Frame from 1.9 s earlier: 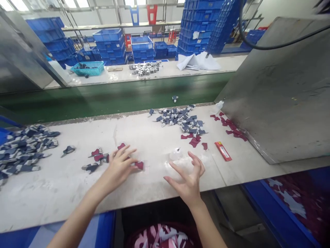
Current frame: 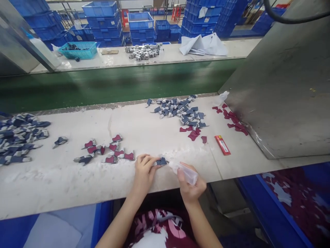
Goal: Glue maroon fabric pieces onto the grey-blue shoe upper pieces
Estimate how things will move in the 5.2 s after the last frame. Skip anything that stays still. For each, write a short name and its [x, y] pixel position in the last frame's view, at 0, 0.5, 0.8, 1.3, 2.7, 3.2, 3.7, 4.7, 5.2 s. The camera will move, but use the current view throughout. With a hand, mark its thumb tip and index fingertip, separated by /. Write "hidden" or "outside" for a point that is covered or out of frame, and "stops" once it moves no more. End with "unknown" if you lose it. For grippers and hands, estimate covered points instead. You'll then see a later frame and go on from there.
translucent glue bottle: [187, 174] [185, 172] [186, 172] [190, 176] [186, 173] [191, 165] [174, 146] stops
maroon fabric piece: [204, 139] [204, 139] [204, 139] [204, 139] [204, 139] [204, 139] [204, 139] [160, 162] [159, 161]
right hand: [179, 168]/[180, 166] [178, 167]/[177, 165] [179, 167]/[179, 165] [184, 171]/[183, 170] [181, 168]/[179, 169] [187, 163]/[193, 163] [176, 149]/[180, 137] [161, 161]/[162, 162] [161, 163]/[160, 165]

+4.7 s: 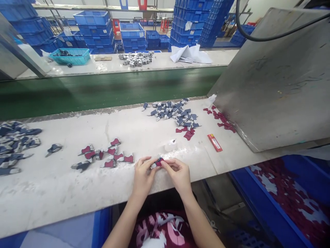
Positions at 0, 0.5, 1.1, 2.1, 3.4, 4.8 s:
translucent glue bottle: [170, 146] [170, 146] [170, 146] [170, 146] [170, 146] [186, 166]
grey-blue shoe upper piece: [157, 163] [157, 162] [161, 166] [165, 165] [138, 160] [138, 160]
maroon fabric piece: [159, 162] [159, 161] [163, 167] [166, 168] [138, 160] [138, 160]
left hand: [157, 165]/[158, 160] [156, 165]/[157, 160] [159, 169]/[161, 164] [160, 169]/[165, 162] [133, 156]/[136, 154] [159, 163]/[162, 159]
right hand: [161, 161]/[162, 162] [160, 163]/[160, 165] [165, 167]/[162, 164] [166, 165]/[164, 163] [160, 160]/[163, 148] [178, 163]/[178, 159]

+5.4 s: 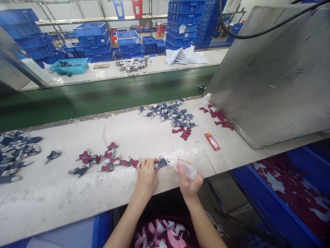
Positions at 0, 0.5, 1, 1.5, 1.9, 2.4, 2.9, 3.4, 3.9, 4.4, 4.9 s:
translucent glue bottle: [187, 169] [189, 172] [181, 170] [183, 170] [188, 171] [200, 148] [198, 148] stops
grey-blue shoe upper piece: [161, 163] [162, 163] [161, 163] [162, 163] [162, 163] [162, 163] [162, 163] [160, 163] [152, 160] [152, 164] [153, 169]
maroon fabric piece: [185, 136] [185, 136] [185, 136] [185, 136] [185, 136] [185, 136] [185, 136] [173, 146] [157, 159] [154, 163] [155, 171]
left hand: [156, 165]/[159, 162] [156, 165]/[159, 162] [156, 165]/[159, 162] [156, 166]/[160, 163] [156, 165]/[159, 162] [156, 165]/[159, 162] [156, 165]/[159, 162] [155, 166]/[158, 163] [149, 165]/[150, 159] [155, 167]/[152, 162] [157, 172]/[151, 161]
right hand: [178, 164]/[177, 162] [179, 167]/[178, 165] [172, 165]/[171, 163] [174, 165]/[174, 164] [179, 166]/[180, 165] [194, 150]/[208, 150] [178, 144]/[183, 140] [175, 131]/[173, 133] [158, 158]/[159, 158] [157, 163]/[156, 163] [158, 170]/[156, 165]

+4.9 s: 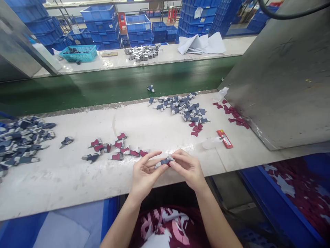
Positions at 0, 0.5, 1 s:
left hand: [169, 165]/[162, 153] [168, 167]/[160, 154] [164, 168]/[166, 159]

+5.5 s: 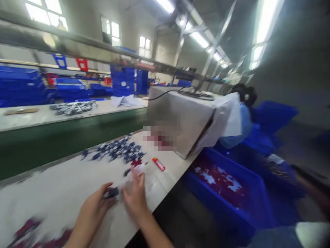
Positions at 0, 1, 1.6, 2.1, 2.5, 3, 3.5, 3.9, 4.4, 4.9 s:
translucent glue bottle: [138, 172] [140, 209] [137, 207] [141, 208] [143, 208] [134, 210] [136, 210] [142, 208] [127, 192] [118, 189]
grey-blue shoe upper piece: [112, 192] [111, 219] [111, 219] [111, 219] [112, 220] [111, 221] [112, 220] [111, 221] [109, 221] [108, 220]
left hand: [115, 193]/[116, 185] [109, 225]/[111, 216] [109, 225]/[110, 216] [109, 225]/[110, 216] [110, 228]/[110, 216] [110, 227]/[110, 216] [110, 226]/[110, 216] [109, 225]/[110, 217] [110, 222]/[109, 217] [110, 220]/[108, 218]
right hand: [168, 183]/[165, 175] [130, 207]/[132, 206] [128, 207]/[130, 205] [132, 205]/[133, 206] [134, 207]/[135, 206] [125, 209]/[125, 208] [128, 208]/[127, 209] [134, 204]/[135, 209] [122, 199]/[133, 186] [126, 187]/[128, 175]

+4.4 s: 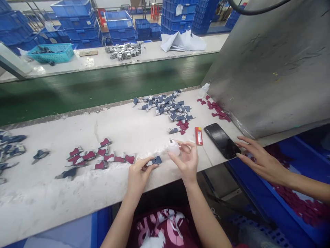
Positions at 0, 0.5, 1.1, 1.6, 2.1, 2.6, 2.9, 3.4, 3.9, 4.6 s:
translucent glue bottle: [174, 148] [163, 141] stops
maroon fabric piece: hidden hidden [186, 134] [157, 161] [155, 161] [157, 168] [155, 169] [160, 169] [155, 164] hidden
left hand: [156, 163]/[155, 159] [157, 162]/[154, 159] [155, 162]/[153, 159] [155, 165]/[155, 160] [155, 162]/[154, 159] [157, 169]/[158, 163] [153, 168]/[156, 164] [157, 170]/[160, 166] [152, 166]/[154, 162] [130, 133]/[132, 128]
right hand: [170, 152]/[181, 145] [171, 142]/[174, 132] [188, 134]/[183, 135] [159, 162]/[159, 160] [158, 163]/[156, 161] [160, 167]/[157, 163] [159, 169]/[155, 161] [162, 168]/[158, 164] [155, 167]/[152, 159] [155, 153]/[153, 139]

